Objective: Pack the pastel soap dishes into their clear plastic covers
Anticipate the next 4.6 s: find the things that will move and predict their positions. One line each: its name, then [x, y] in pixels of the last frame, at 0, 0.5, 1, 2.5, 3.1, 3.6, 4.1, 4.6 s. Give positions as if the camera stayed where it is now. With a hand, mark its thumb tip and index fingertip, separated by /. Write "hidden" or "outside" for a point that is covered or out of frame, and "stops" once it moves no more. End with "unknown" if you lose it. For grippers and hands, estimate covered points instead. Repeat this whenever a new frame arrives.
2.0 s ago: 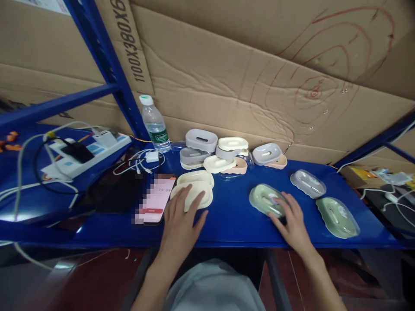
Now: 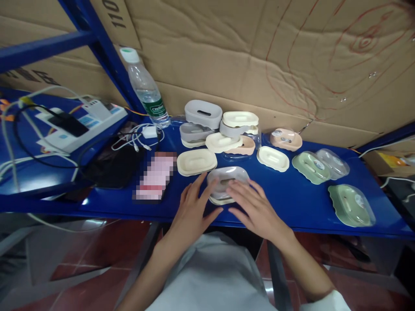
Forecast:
gray slotted soap dish: [228, 181] [231, 186] [229, 190] [249, 198] [310, 189] stops
clear plastic cover: hidden hidden hidden [250, 195] [311, 188] stops
cream soap dish tray: [196, 162] [196, 162] [196, 162] [196, 162] [196, 162] [206, 171] [221, 189] [226, 192]
pink slotted soap dish: [243, 146] [243, 146] [243, 146] [243, 146] [243, 146] [243, 146] [243, 146] [241, 155]
left hand: [218, 203]/[220, 180] [221, 203]/[225, 196] [220, 204]/[221, 199] [221, 204]/[224, 184] [216, 184]/[220, 170] [205, 183]/[207, 180] [219, 204]/[224, 189] [219, 204]/[222, 184]
right hand: [234, 207]/[225, 189] [250, 193]/[241, 182] [253, 147]/[264, 131] [252, 213]/[251, 198] [264, 181]/[260, 168] [240, 174]/[236, 162] [236, 196]/[228, 184] [247, 164]/[244, 158]

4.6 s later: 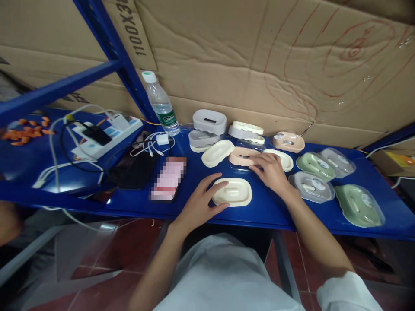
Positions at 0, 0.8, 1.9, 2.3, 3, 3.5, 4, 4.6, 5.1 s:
cream soap dish tray: [232, 192] [230, 209] hidden hidden hidden hidden hidden hidden hidden
pink slotted soap dish: [244, 157] [232, 193] [234, 193] [233, 194] [240, 190] [332, 149] [326, 150] [335, 159] [335, 159]
clear plastic cover: hidden [248, 174] [236, 186] [234, 191] [240, 187] [333, 147] [327, 148] [338, 157] [338, 157]
cream soap dish tray: [218, 153] [218, 153] [218, 153] [218, 153] [218, 153] [223, 158] [226, 174] stops
left hand: [226, 203]/[228, 184] [219, 208]/[223, 199] [226, 208]/[227, 185] [222, 206]/[226, 196] [224, 207]/[228, 192] [219, 182]/[222, 170] [215, 185]/[218, 180] [216, 187]/[218, 184] [216, 189]/[219, 187]
right hand: [251, 166]/[248, 160] [241, 214]/[235, 201] [254, 198]/[250, 181] [246, 208]/[241, 191] [250, 204]/[250, 187] [330, 156]/[346, 145] [324, 157]/[339, 146] [304, 166]/[310, 154] [237, 175]/[233, 168]

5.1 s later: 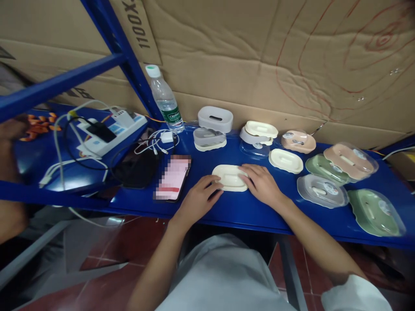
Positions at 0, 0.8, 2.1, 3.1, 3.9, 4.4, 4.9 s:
cream soap dish tray: [231, 178] [232, 178] [238, 184] [234, 183] hidden hidden hidden
gray slotted soap dish: [215, 117] [215, 117] [218, 156] [217, 157] [229, 177] stops
left hand: [221, 190]/[224, 188] [220, 158]/[225, 150] [218, 173]/[226, 163] [212, 172]/[220, 163] [223, 194]/[232, 186] [226, 190]/[231, 183] [229, 146]/[228, 131]
right hand: [244, 176]/[239, 168] [243, 178]/[238, 172] [263, 168]/[260, 163] [238, 194]/[233, 184] [239, 196]/[232, 178] [238, 191]/[232, 177] [238, 192]/[232, 180]

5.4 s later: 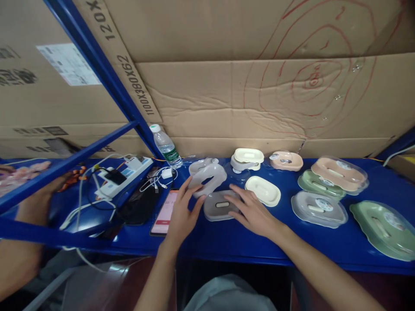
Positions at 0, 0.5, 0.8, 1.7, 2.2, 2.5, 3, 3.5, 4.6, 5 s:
gray slotted soap dish: [222, 205] [223, 206] [223, 206] [223, 206] [223, 206] [225, 207] [227, 209] [229, 211] [234, 207] [236, 206]
gray slotted soap dish: [208, 179] [210, 187] [211, 190] [208, 190] [206, 190] [206, 190] [206, 190] [206, 190] [206, 190] [212, 189]
clear plastic cover: [237, 174] [237, 174] [237, 174] [237, 174] [225, 173] [222, 180] [215, 196] [219, 199] [226, 192] [228, 191]
left hand: [204, 195]/[203, 185] [198, 207]/[200, 195] [199, 209]/[202, 197] [203, 206]/[202, 188] [213, 216]/[214, 213] [214, 217]/[212, 213] [217, 221]/[211, 197] [217, 223]/[215, 202] [192, 206]/[204, 186] [204, 205]/[215, 192]
right hand: [231, 211]/[224, 197] [260, 186]/[260, 189] [236, 209]/[230, 190] [241, 192]/[234, 180] [240, 184]/[236, 174] [245, 193]/[237, 181] [239, 217]/[228, 203] [239, 218]/[231, 208] [247, 209]/[238, 202] [245, 211]/[239, 197]

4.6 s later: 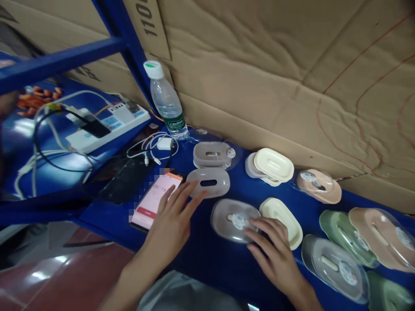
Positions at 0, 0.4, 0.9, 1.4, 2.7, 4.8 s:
gray slotted soap dish: [235, 221] [237, 220] [236, 223] [237, 224] outside outside
gray slotted soap dish: [208, 182] [216, 186] [215, 184] [213, 186] [213, 186] [233, 223]
clear plastic cover: [237, 220] [239, 217] [239, 221] [240, 222] outside outside
left hand: [185, 212]/[208, 192] [201, 213]/[219, 201] [212, 196]/[220, 186] [222, 241]/[235, 224] [225, 244]/[251, 240] [221, 235]/[228, 224]
right hand: [253, 244]/[246, 232] [248, 242]/[248, 224] [246, 243]/[238, 226] [250, 251]/[246, 230] outside [265, 271]/[267, 248]

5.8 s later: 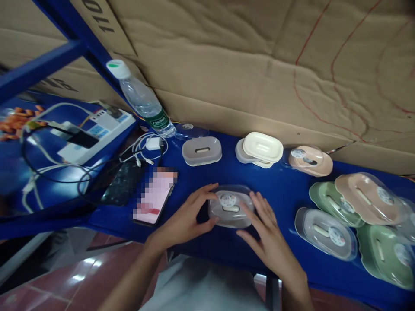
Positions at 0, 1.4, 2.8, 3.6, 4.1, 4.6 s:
gray slotted soap dish: [231, 209] [262, 197] [217, 154] stops
gray slotted soap dish: [202, 150] [204, 182] [214, 184] [225, 189] [242, 188] [233, 206]
cream soap dish tray: hidden hidden [219, 217] [220, 228] [226, 219] [232, 217]
clear plastic cover: [231, 203] [262, 194] [217, 151] stops
left hand: [212, 219]/[217, 203] [201, 205]/[208, 192] [203, 209]/[213, 199] [192, 233]/[202, 220] [207, 230]/[212, 223] [211, 217]/[221, 212]
right hand: [242, 229]/[241, 204] [255, 214]/[276, 201] [224, 237]/[219, 226] [233, 218]/[227, 208] [255, 214]/[250, 204] [245, 232]/[236, 221]

